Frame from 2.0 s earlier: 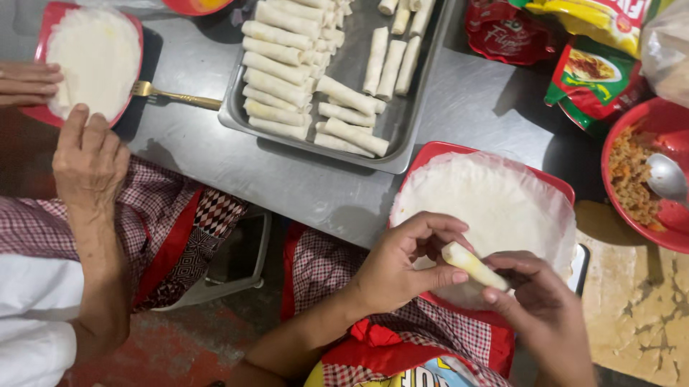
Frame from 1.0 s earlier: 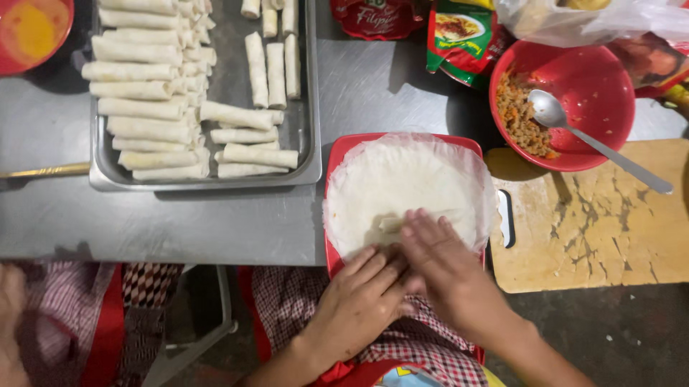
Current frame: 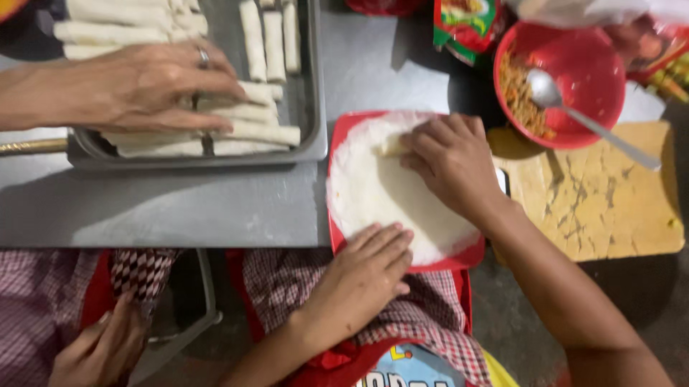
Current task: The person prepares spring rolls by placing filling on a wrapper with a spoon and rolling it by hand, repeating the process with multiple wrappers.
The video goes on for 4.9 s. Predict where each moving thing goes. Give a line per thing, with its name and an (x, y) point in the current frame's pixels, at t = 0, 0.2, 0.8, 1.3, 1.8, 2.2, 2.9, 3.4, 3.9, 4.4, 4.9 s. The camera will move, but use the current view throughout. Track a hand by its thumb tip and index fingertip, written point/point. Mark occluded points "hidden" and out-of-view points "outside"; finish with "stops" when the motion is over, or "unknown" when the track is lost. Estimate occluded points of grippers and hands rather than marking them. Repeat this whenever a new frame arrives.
spring roll with yellowish stain: (401, 145) (402, 174) (386, 186) (400, 139) (395, 152) (420, 203) (410, 141) (412, 113) (250, 36) (236, 33) (236, 33)
left hand: (409, 293)/(408, 254) (405, 289)/(407, 250) (401, 287)/(399, 257) (400, 291)/(406, 256) (399, 296)/(401, 260) (398, 285)/(404, 257) (399, 295)/(404, 257) (402, 296)/(405, 258) (412, 293)/(417, 267) (401, 284)/(412, 267) (361, 232)/(359, 216)
right hand: (409, 159)/(410, 141) (412, 182)/(413, 168) (390, 247)/(397, 177) (408, 110)/(418, 71) (408, 164)/(405, 155) (395, 276)/(401, 213) (443, 104)/(439, 88) (413, 125)/(415, 107) (259, 10)/(247, 15) outside (432, 247)/(425, 232)

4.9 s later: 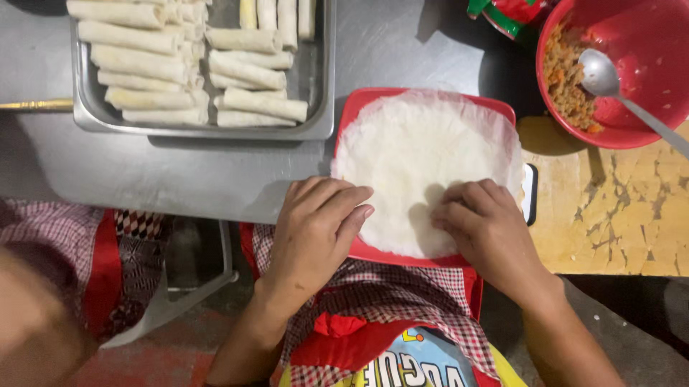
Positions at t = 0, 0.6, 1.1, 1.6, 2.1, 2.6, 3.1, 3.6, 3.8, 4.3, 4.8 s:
thin round white wrapper: (425, 170) (425, 170) (439, 158) (450, 160) (440, 162) (459, 146) (443, 96) (507, 115) (490, 185) (435, 156) (436, 147)
left hand: (366, 212)/(366, 196) (422, 253)/(427, 245) (437, 238)/(441, 232) (442, 221)/(439, 216) (438, 211)/(429, 207) (432, 157)/(443, 143) (414, 58)/(419, 35) (455, 87)/(464, 70) (437, 147)/(444, 135) (394, 171)/(403, 147) (413, 228)/(417, 195)
right hand: (444, 231)/(438, 215) (531, 210)/(526, 194) (495, 248)/(491, 232) (463, 240)/(466, 217) (462, 240)/(456, 219) (453, 180)/(437, 84) (487, 57)/(482, 39) (562, 92)/(564, 63) (534, 136)/(522, 113) (471, 137)/(473, 113) (454, 217)/(452, 201)

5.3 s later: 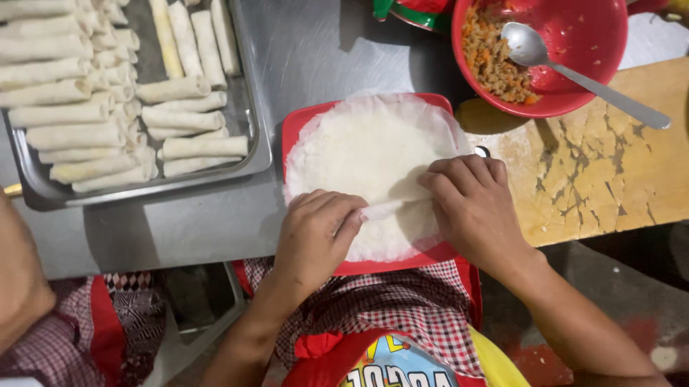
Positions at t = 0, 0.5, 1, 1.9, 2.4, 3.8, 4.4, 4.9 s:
thin round white wrapper: (377, 159) (386, 158) (383, 157) (401, 194) (397, 200) (389, 185) stops
metal spoon: (579, 78) (579, 78) (579, 78) (622, 96) (618, 83) (541, 186) (481, 221) (482, 224)
spoonful of meat and carrot filling: hidden hidden hidden hidden hidden (459, 170) (386, 215) (384, 214)
left hand: (362, 214)/(362, 204) (374, 219)/(374, 205) (370, 215)/(368, 208) (387, 245)/(390, 233) (380, 263)/(393, 240) (371, 247)/(372, 231) (364, 246)/(365, 234) (365, 245)/(362, 237)
right hand: (435, 200)/(425, 179) (428, 208)/(434, 195) (400, 240)/(401, 196) (675, 135)/(661, 116) outside/(677, 100) (632, 207)/(618, 209) (542, 247)/(527, 240) (547, 240)/(530, 235)

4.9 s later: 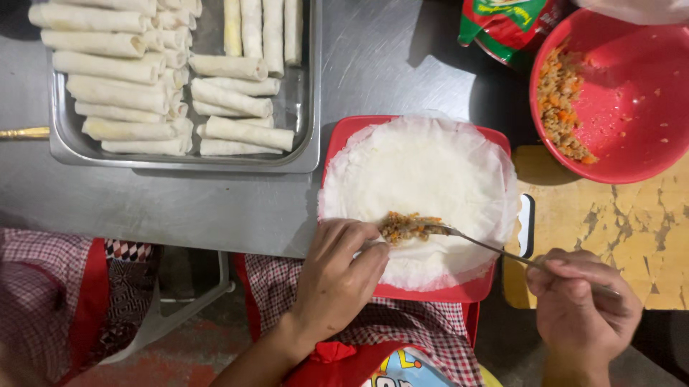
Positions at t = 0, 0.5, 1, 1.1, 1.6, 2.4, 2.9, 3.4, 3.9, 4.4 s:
thin round white wrapper: (418, 196) (415, 194) (416, 198) (415, 198) (414, 193) (413, 189) (414, 182) (411, 191) stops
metal spoon: (508, 255) (534, 212) (638, 156) (641, 153) (596, 141) stops
right hand: (570, 282)/(551, 273) (622, 270)/(608, 263) outside outside (467, 214)/(461, 198) (468, 207)/(470, 199) (422, 244)/(415, 203) (444, 216)/(434, 191) (457, 225)/(452, 217) (468, 207)/(470, 197)

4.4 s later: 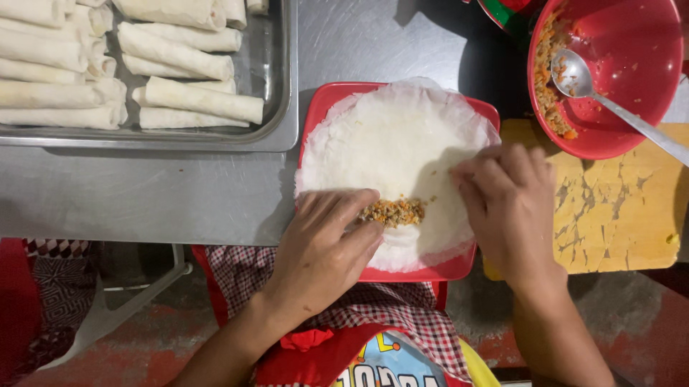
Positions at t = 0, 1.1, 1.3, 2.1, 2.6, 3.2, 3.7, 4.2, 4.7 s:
thin round white wrapper: (398, 163) (406, 159) (400, 154) (406, 155) (405, 155) (409, 153) (417, 158) (413, 157) (401, 158)
left hand: (378, 241)/(376, 229) (383, 240)/(375, 231) (381, 217)/(371, 210) (395, 233)/(402, 207) (394, 233)/(399, 211) (386, 215)/(395, 202) (373, 232)/(380, 208) (365, 224)/(380, 207) (380, 224)/(377, 210)
right hand: (457, 184)/(460, 173) (402, 253)/(409, 224) (413, 228)/(412, 211) (424, 209)/(418, 190) (421, 234)/(410, 208) (423, 219)/(413, 202) (421, 219)/(418, 206) (420, 216)/(418, 203) (438, 212)/(426, 194)

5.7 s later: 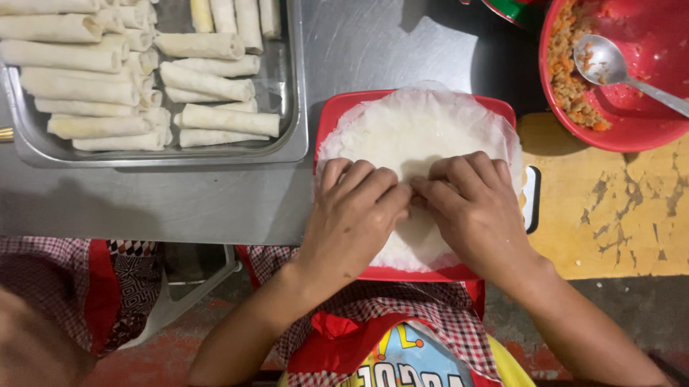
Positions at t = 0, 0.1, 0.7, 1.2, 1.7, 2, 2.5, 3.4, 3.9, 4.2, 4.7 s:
left hand: (397, 206)/(405, 191) (396, 204)/(402, 191) (391, 223)/(395, 217) (399, 222)/(403, 208) (401, 217)/(414, 190) (400, 218)/(434, 190) (408, 224)/(422, 205) (386, 219)/(391, 197) (345, 222)/(347, 208) (365, 218)/(365, 202) (379, 229)/(377, 202)
right hand: (428, 207)/(421, 184) (429, 206)/(419, 181) (429, 226)/(415, 201) (435, 218)/(426, 197) (452, 220)/(456, 198) (475, 203)/(476, 189) (451, 202)/(465, 186) (427, 228)/(411, 193) (418, 248)/(365, 210) (416, 253)/(380, 214) (419, 232)/(405, 204)

